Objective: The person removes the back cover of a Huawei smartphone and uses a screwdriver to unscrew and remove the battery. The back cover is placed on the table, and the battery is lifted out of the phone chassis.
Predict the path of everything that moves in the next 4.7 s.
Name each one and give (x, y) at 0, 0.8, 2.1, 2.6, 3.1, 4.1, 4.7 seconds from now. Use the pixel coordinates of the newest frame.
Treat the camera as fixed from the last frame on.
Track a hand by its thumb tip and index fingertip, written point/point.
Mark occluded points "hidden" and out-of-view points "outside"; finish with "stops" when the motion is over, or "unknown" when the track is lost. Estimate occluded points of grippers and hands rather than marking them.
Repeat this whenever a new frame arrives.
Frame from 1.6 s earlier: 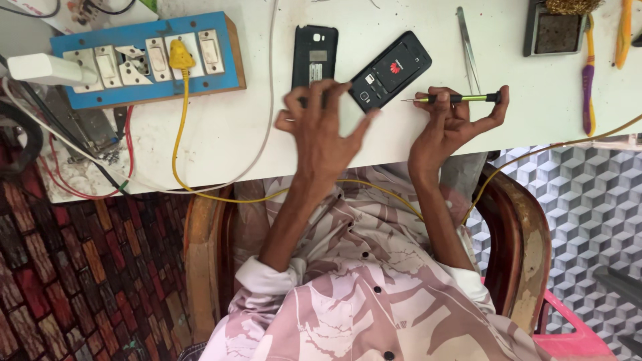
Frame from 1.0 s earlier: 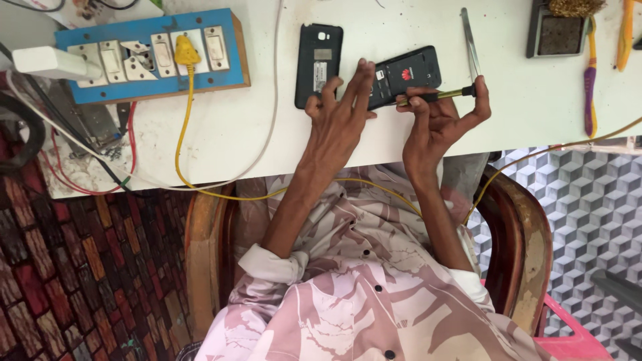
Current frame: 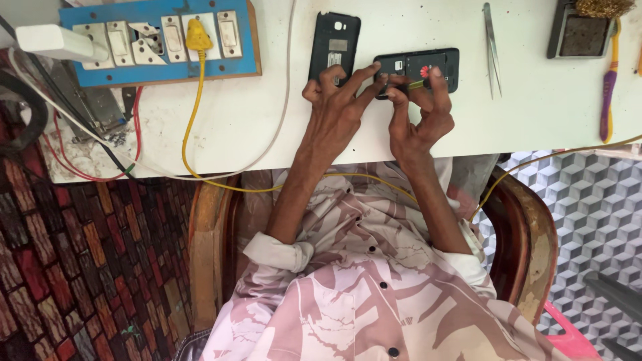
green and black screwdriver: (413, 85) (415, 83) (394, 84) (403, 78) stops
right hand: (398, 87)/(437, 69) (401, 85)/(442, 65) (381, 84)/(406, 71) (392, 79)/(419, 62) (395, 81)/(419, 61) (392, 82)/(414, 70) (391, 82)/(415, 63)

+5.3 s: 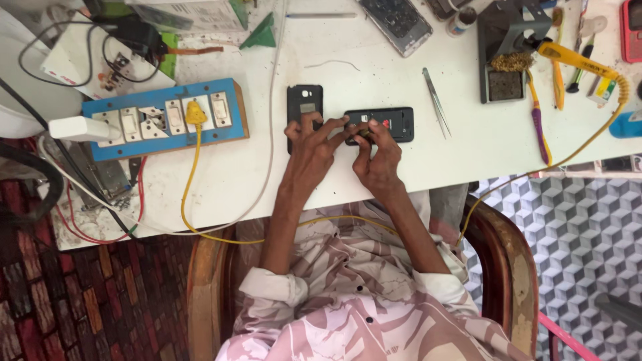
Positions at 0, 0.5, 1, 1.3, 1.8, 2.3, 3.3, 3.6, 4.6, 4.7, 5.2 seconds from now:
right hand: (363, 133)/(373, 120) (349, 135)/(363, 127) (357, 137)/(360, 124) (355, 131)/(369, 119) (365, 134)/(371, 116) (365, 131)/(378, 116) (367, 131)/(378, 121) (364, 133)/(371, 121) (361, 130)/(373, 118) (362, 126)/(380, 112) (366, 132)/(378, 113)

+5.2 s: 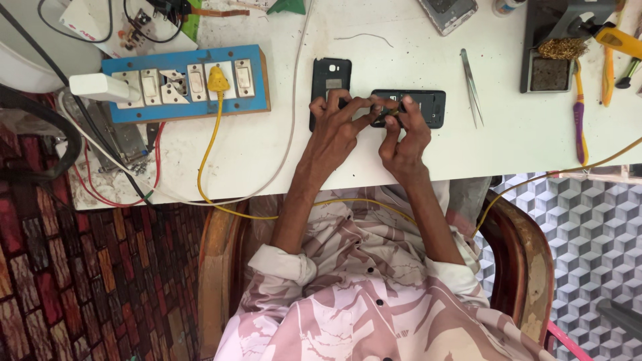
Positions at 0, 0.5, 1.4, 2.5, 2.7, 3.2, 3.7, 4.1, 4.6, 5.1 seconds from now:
green and black screwdriver: (394, 111) (391, 114) (399, 112) (390, 111) (391, 111) (393, 108) (382, 117) (388, 112) stops
left hand: (352, 129)/(379, 109) (351, 129)/(379, 109) (351, 117)/(355, 105) (346, 131)/(376, 113) (347, 129)/(376, 115) (348, 127)/(376, 115) (348, 131)/(378, 114) (348, 131)/(374, 116) (349, 131)/(381, 114) (351, 130)/(379, 114)
right hand: (392, 114)/(409, 94) (390, 114)/(404, 101) (395, 113)/(409, 98) (385, 113)/(399, 99) (385, 111)/(404, 96) (381, 110)/(405, 91) (382, 116)/(389, 108) (381, 113)/(398, 99) (388, 113)/(401, 96) (386, 111)/(404, 97)

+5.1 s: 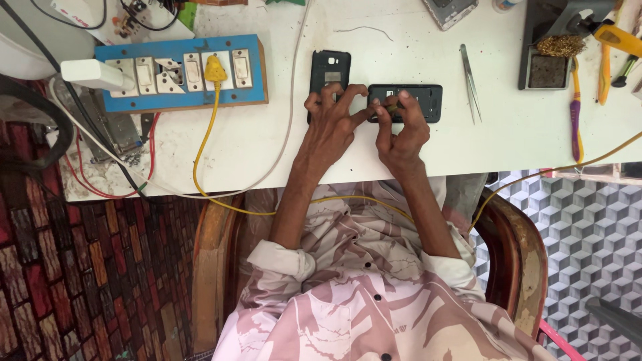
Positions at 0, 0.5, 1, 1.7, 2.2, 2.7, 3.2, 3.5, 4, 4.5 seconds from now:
green and black screwdriver: (389, 107) (383, 111) (383, 111) (393, 107) (399, 102) (396, 105) (391, 103) (395, 98) (393, 98) (401, 100)
right hand: (385, 105)/(403, 92) (376, 112)/(397, 98) (373, 112)/(394, 99) (387, 107)/(413, 89) (394, 104)/(420, 85) (388, 108)/(412, 87) (386, 107)/(410, 88) (389, 102)/(418, 76) (388, 104)/(417, 80) (392, 103)/(426, 83)

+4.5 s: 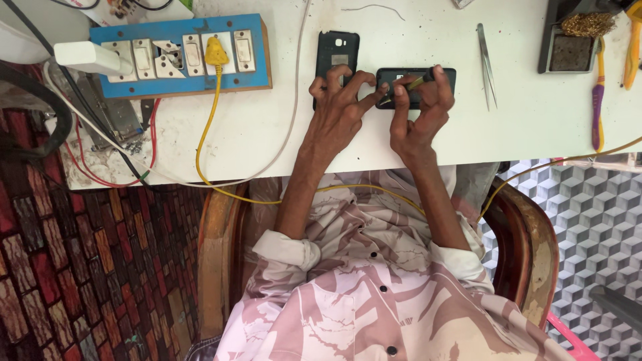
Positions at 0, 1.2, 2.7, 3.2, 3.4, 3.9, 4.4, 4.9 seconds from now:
black Huawei smartphone: (415, 88) (410, 87) (396, 74) (373, 72) (373, 67) (371, 69) (398, 71) (403, 89)
green and black screwdriver: (411, 85) (488, 89) (426, 62) (393, 71) (389, 70) (381, 85) (435, 67) (439, 72)
left hand: (357, 105)/(386, 91) (373, 108)/(382, 76) (352, 96)/(342, 49) (314, 99)/(315, 76) (316, 100)/(317, 81) (316, 107)/(319, 88) (317, 106)/(322, 90) (313, 110)/(324, 98)
right hand: (401, 88)/(439, 66) (490, 81)/(541, 76) (403, 88)/(421, 80) (383, 81)/(397, 73) (392, 74)/(396, 72) (400, 74)/(389, 71) (410, 81)/(428, 78) (419, 93)/(434, 92)

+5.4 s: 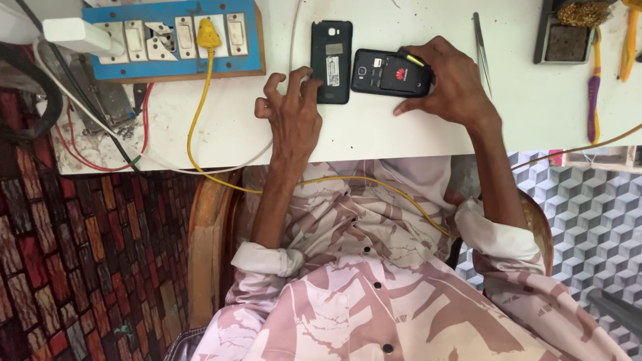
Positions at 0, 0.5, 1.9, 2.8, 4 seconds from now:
green and black screwdriver: (414, 59) (436, 55) (443, 81) (408, 85) (413, 84)
left hand: (303, 100)/(317, 84) (352, 111)/(349, 60) (372, 103)/(367, 50) (372, 105)/(370, 89) (372, 105)/(371, 88)
right hand: (396, 114)/(408, 52) (408, 95)/(427, 48) (424, 82)/(486, 71) (396, 86)/(433, 68) (398, 82)/(444, 63)

